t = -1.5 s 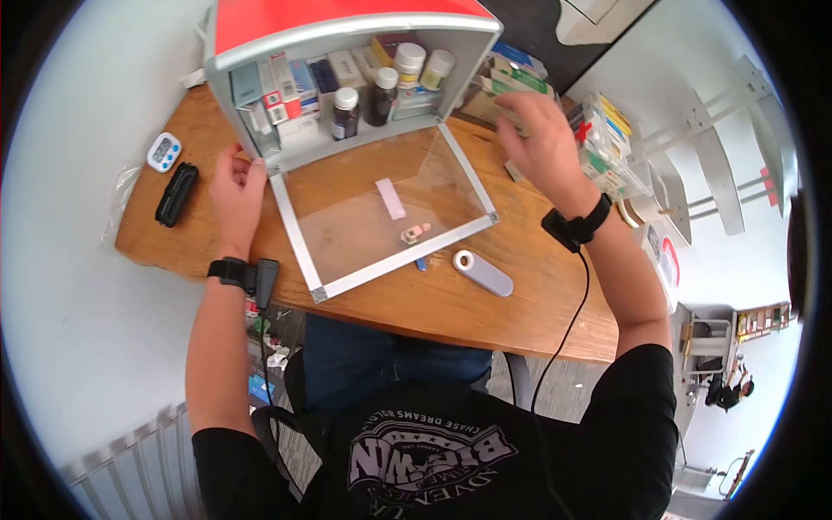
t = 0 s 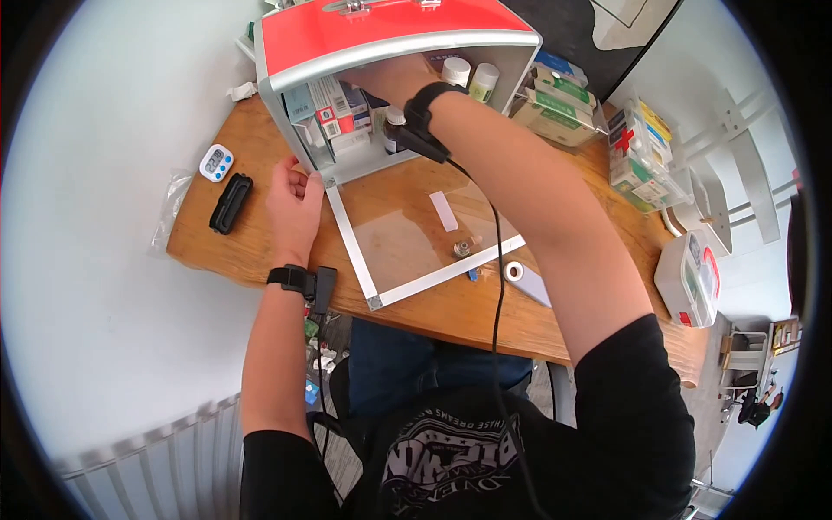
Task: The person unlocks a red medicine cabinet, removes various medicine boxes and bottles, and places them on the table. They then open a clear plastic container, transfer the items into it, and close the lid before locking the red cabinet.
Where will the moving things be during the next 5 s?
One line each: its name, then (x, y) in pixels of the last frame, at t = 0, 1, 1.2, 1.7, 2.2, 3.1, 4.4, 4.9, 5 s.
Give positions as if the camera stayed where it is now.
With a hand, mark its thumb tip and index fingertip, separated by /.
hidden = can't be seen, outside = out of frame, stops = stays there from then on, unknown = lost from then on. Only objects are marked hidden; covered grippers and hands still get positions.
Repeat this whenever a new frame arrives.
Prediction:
red medicine cabinet with glass door: (390, 78) (390, 78) (390, 78) (390, 78) (390, 78) (407, 96) (397, 66) (387, 51) (379, 46)
gray-white infrared thermometer: (528, 282) (529, 286) (517, 269) (373, 84) (386, 86) (386, 86) (386, 86) hidden hidden
left hand: (315, 174)/(300, 159) (312, 173)/(298, 160) (312, 174)/(298, 161) (316, 174)/(301, 159) (315, 175)/(302, 159) (307, 181)/(297, 159) (323, 169)/(312, 165) (296, 134)/(295, 133) (287, 122)/(286, 120)
right hand: (336, 70)/(345, 40) (543, 308)/(545, 279) (540, 295)/(534, 263) (398, 66)/(388, 59) (475, 317)/(472, 302) (505, 174)/(507, 133) (440, 94)/(449, 77) (499, 101)/(510, 97) (479, 120)/(495, 104)

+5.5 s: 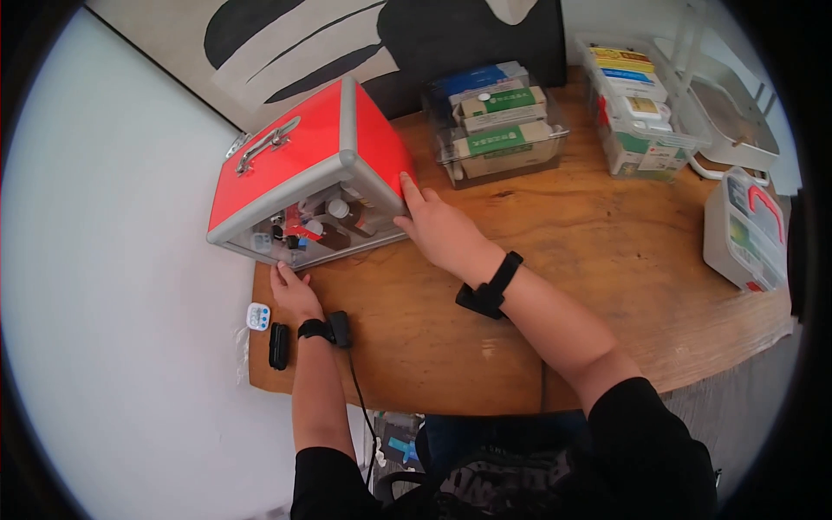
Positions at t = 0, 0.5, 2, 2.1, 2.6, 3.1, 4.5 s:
clear gray plastic container with hinged lid: (497, 127) (497, 127) (560, 373) (561, 380) (552, 373) (546, 372) (534, 352)
pair of blue fever patch boxes: (481, 81) (481, 81) (554, 289) (554, 297) (556, 304) (556, 304) (527, 298)
bunch of green and white medicine boxes: (501, 105) (501, 105) (577, 343) (577, 352) (563, 363) stops
green and cream medicine box: (502, 144) (502, 144) (563, 415) (563, 425) (541, 425) stops
dark blue case bunched with sachet and white device: hidden hidden (495, 347) (497, 356) (475, 354) stops
left hand: (280, 261)/(278, 258) (349, 277)/(350, 269) (489, 446)/(477, 417) (488, 452)/(474, 417) (490, 261)/(496, 244) (481, 257)/(510, 272) (464, 264)/(486, 265)
right hand: (399, 221)/(409, 176) (564, 179)/(573, 166) (612, 426)/(625, 400) (619, 425)/(636, 399) (668, 293)/(669, 254) (610, 333)/(585, 291) (585, 317)/(545, 272)

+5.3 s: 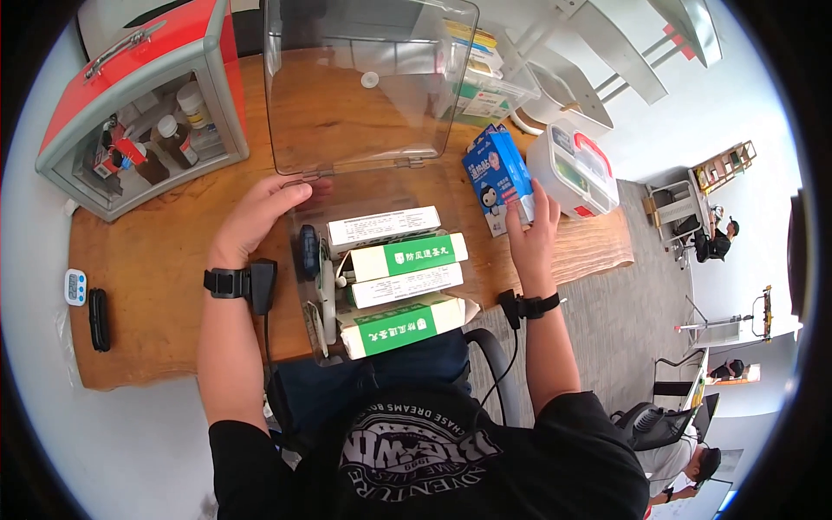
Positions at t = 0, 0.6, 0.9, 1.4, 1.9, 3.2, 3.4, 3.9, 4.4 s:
pair of blue fever patch boxes: (499, 179) (524, 171) stops
bunch of green and white medicine boxes: (406, 256) (395, 256) (387, 252) (470, 194) (486, 179) stops
green and cream medicine box: (403, 328) (403, 328) (403, 328) (403, 328) (403, 328) (489, 193) (481, 197) (446, 189) (446, 189)
dark blue case bunched with sachet and white device: (313, 260) (313, 260) (313, 260) (313, 260) (313, 260) (313, 260) (313, 260) (313, 260) (328, 282)
left hand: (307, 187)/(325, 185) (304, 187)/(324, 182) (304, 185)/(324, 181) (298, 188)/(320, 174) (276, 186)/(301, 159) (268, 187)/(294, 159) (257, 184)/(282, 155) (272, 189)/(298, 162) (277, 191)/(302, 160)
right hand: (512, 205)/(535, 181) (422, 283)/(383, 218) (418, 282)/(365, 216) (512, 256)/(523, 126) (486, 192)/(519, 127) (507, 236)/(534, 160) (501, 220)/(517, 161) (412, 265)/(390, 197) (360, 272)/(319, 267)

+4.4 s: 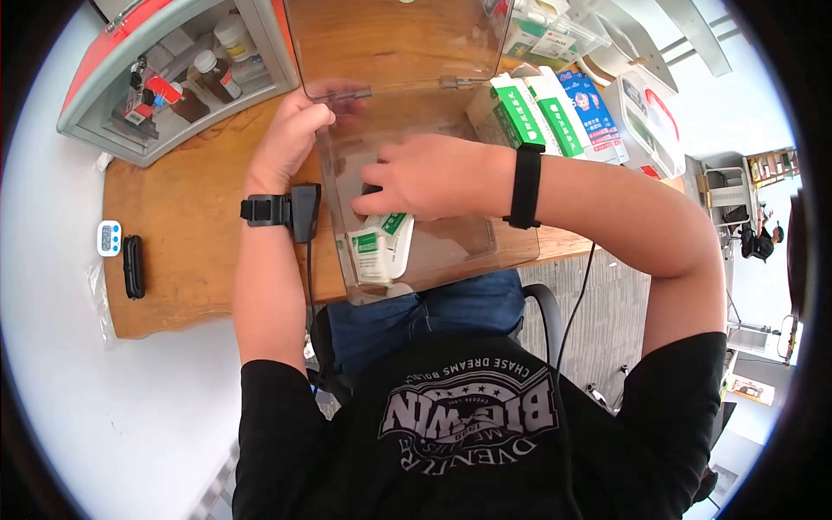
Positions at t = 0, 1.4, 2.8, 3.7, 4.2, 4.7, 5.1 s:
clear gray plastic container with hinged lid: (426, 214) (426, 214) (426, 214) (426, 214) (426, 214) (421, 179) (408, 157)
dark blue case bunched with sachet and white device: (383, 214) (585, 200) hidden (597, 195) stops
green and white medicine sachets: (369, 255) (369, 255) (579, 179) (619, 180) stops
left hand: (329, 115)/(357, 85) (326, 113)/(350, 87) (323, 110)/(349, 87) (322, 111)/(348, 88) (326, 108)/(354, 87) (316, 112)/(340, 87) (296, 76)/(307, 76)
right hand: (419, 206)/(374, 198) (565, 227)/(592, 182) (595, 216)/(586, 175) (601, 202)/(627, 183) (601, 203)/(632, 188) (609, 203)/(632, 192) (542, 219)/(574, 182)

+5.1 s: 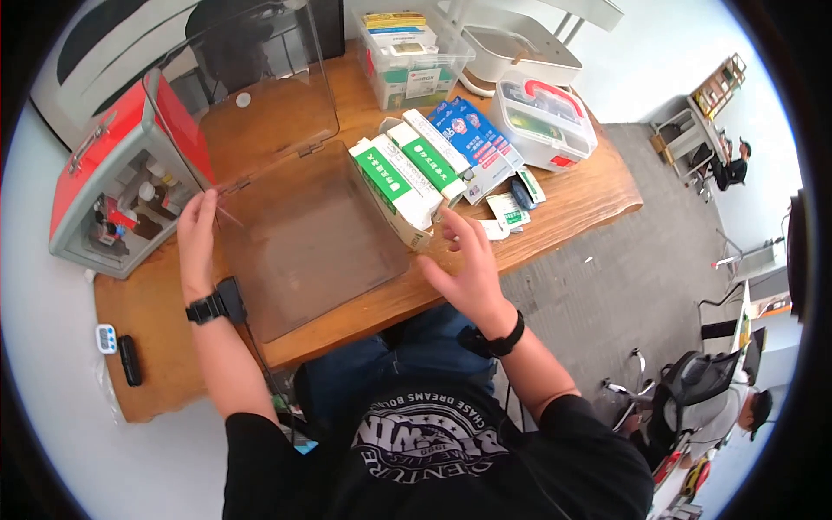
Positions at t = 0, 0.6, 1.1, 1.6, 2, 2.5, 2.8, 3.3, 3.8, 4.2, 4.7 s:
green and cream medicine box: (394, 186) (428, 231) (467, 245) (475, 269) (467, 282) (474, 283) (454, 327) (296, 182) (306, 185) (328, 222) (332, 199)
left hand: (208, 195)/(220, 189) (342, 394)/(347, 364) (416, 319)/(416, 282) (437, 306)/(419, 253) (429, 304)/(415, 257) (427, 311)/(418, 281) (406, 366)/(395, 293) (274, 201)/(266, 172) (289, 215)/(276, 189) (304, 265)/(300, 201) (314, 240)/(313, 185)
right hand: (427, 256)/(445, 212) (455, 265)/(470, 241) (499, 268)/(519, 233) (502, 288)/(513, 241) (478, 302)/(501, 247) (497, 282)/(512, 250) (485, 375)/(522, 251) (431, 249)/(434, 218) (431, 268)/(430, 253) stops

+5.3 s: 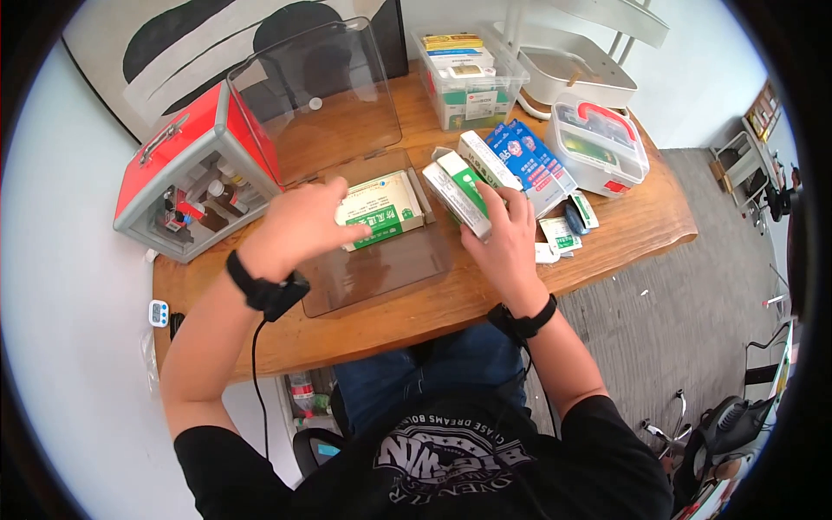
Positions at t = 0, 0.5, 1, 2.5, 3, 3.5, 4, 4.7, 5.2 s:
pair of blue fever patch boxes: (533, 165) (533, 165) (533, 165) (533, 165) (527, 166) (512, 126) (367, 235) (379, 243) (400, 235)
bunch of green and white medicine boxes: (462, 191) (477, 201) (353, 216) (377, 172) (376, 174) stops
left hand: (360, 234)/(337, 198) (278, 189)/(280, 189) (286, 209)/(293, 183) (350, 216)/(356, 163) (347, 219)/(359, 167) (286, 202)/(279, 170) (331, 260)/(313, 214) (346, 251)/(331, 197) (385, 260)/(376, 227)
right hand: (472, 228)/(484, 185) (485, 237)/(498, 186) (397, 222)/(336, 192) (534, 170)/(546, 140) (537, 192)/(560, 155) (552, 174)/(575, 131) (387, 200)/(375, 191) (433, 185)/(427, 170) (495, 177)/(500, 141)

